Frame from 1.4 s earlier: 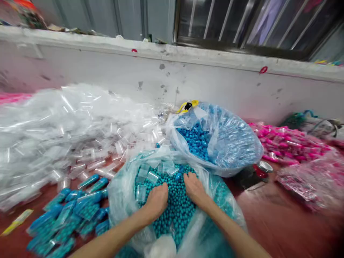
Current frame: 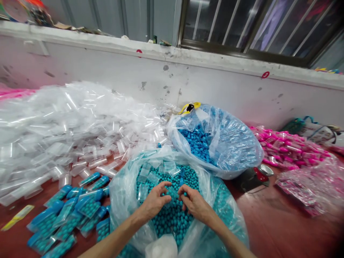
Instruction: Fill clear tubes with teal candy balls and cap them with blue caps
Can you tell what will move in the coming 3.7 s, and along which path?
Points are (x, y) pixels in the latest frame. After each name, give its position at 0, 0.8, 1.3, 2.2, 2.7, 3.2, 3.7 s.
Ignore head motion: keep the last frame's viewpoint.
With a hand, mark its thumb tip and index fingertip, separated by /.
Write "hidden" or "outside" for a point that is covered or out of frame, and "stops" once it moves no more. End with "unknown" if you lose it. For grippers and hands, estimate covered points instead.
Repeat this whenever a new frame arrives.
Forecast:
clear candy tube: (170, 195) (166, 197) (168, 201) (169, 207) (165, 207) (170, 211) (172, 212)
blue tube cap: hidden hidden (173, 190) (172, 197) stops
left hand: (169, 199)/(172, 186) (172, 193)/(168, 193) (173, 196)/(172, 191) (175, 198)/(174, 193) (172, 200)/(173, 193) (173, 199)/(174, 192) (174, 200)/(176, 197)
right hand: (182, 198)/(177, 198) (180, 185)/(179, 179) (178, 193)/(172, 186) (177, 203)/(169, 200) (178, 195)/(175, 185) (165, 220)/(167, 189) (161, 223)/(170, 193)

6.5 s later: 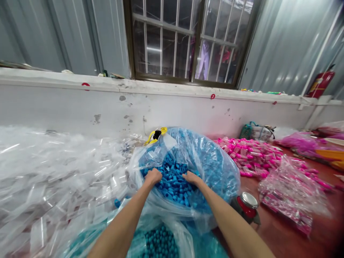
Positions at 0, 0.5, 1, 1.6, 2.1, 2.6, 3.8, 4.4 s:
bunch of blue caps: (170, 182) (170, 187) (169, 195) (172, 196) (172, 202) (162, 248) outside outside

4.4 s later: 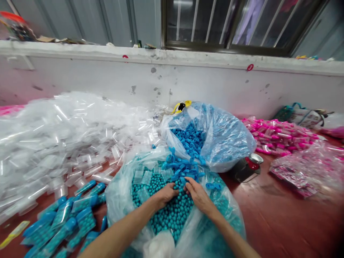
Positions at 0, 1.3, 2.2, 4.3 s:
right hand: (186, 184)/(181, 179) (179, 196)/(174, 195) (174, 201)/(172, 208) (224, 188)/(214, 182)

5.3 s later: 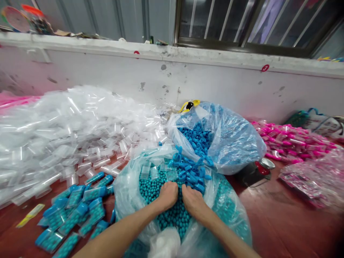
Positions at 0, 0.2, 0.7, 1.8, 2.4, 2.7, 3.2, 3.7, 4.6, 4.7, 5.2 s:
clear candy tube: hidden (177, 186) (174, 187) (171, 193) (170, 198) (172, 202) (168, 202) (170, 203) (100, 206) (94, 211) (53, 240)
blue tube cap: hidden hidden (179, 185) (173, 184) (173, 190) (175, 195) (171, 195) (170, 193) (104, 201) (97, 204) (57, 227)
right hand: (186, 196)/(182, 192) (190, 196)/(184, 188) (184, 186)/(178, 180) (178, 185)/(174, 186) (178, 194)/(177, 202) (180, 198)/(180, 207) (179, 193)/(174, 184) (166, 216)/(167, 186) (175, 203)/(170, 196) (176, 196)/(170, 193) (177, 190)/(170, 183)

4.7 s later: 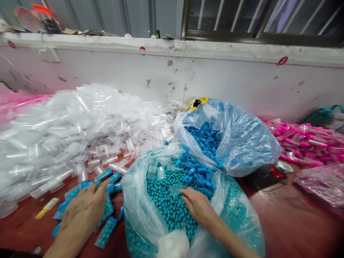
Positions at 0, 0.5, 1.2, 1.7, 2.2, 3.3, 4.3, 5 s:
clear candy tube: (103, 208) (66, 235) stops
blue tube cap: (106, 201) (70, 222) stops
clear candy tube: (177, 191) (175, 189) (174, 187) (180, 186) (186, 185) (179, 191) (177, 197) (180, 196)
blue tube cap: hidden hidden hidden hidden (192, 196) (184, 184) (180, 190) (181, 188)
left hand: (105, 193)/(111, 183) (172, 194)/(171, 190) (174, 190)/(176, 188) (180, 192)/(179, 193) (191, 185)/(191, 186) (183, 189)/(181, 185) (183, 191)/(182, 186) (186, 194)/(184, 181)
right hand: (184, 197)/(177, 193) (184, 191)/(177, 182) (173, 200)/(169, 183) (199, 189)/(194, 182) (200, 200)/(198, 202) (192, 188)/(185, 184) (189, 187)/(185, 178) (174, 211)/(180, 179)

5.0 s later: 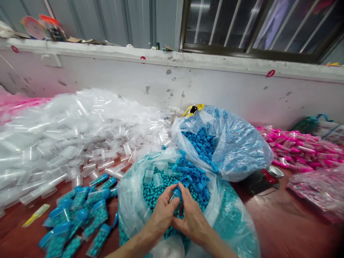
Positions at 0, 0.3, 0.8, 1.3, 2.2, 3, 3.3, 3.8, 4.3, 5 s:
clear candy tube: (176, 201) (176, 203) (175, 203) (178, 210) (107, 210) stops
blue tube cap: (177, 193) (179, 192) (178, 195) (178, 198) (112, 201) stops
clear candy tube: hidden hidden hidden hidden hidden hidden hidden (178, 190) (178, 193) (177, 197)
blue tube cap: hidden hidden hidden hidden hidden hidden hidden (189, 189) (188, 192) (180, 190)
left hand: (182, 198)/(181, 185) (181, 198)/(179, 185) (181, 198)/(181, 189) (182, 198)/(182, 197) (159, 185)/(164, 183) (164, 202)/(168, 197) (181, 200)/(185, 196) (183, 196)/(184, 190) (178, 195)/(179, 191) (181, 194)/(180, 187)
right hand: (171, 216)/(177, 183) (182, 198)/(177, 185) (172, 220)/(177, 188) (169, 220)/(177, 192) (179, 186)/(174, 185) (192, 196)/(187, 192) (194, 196)/(188, 190) (191, 193)/(186, 186) (192, 195)/(185, 189) (186, 191)/(184, 195)

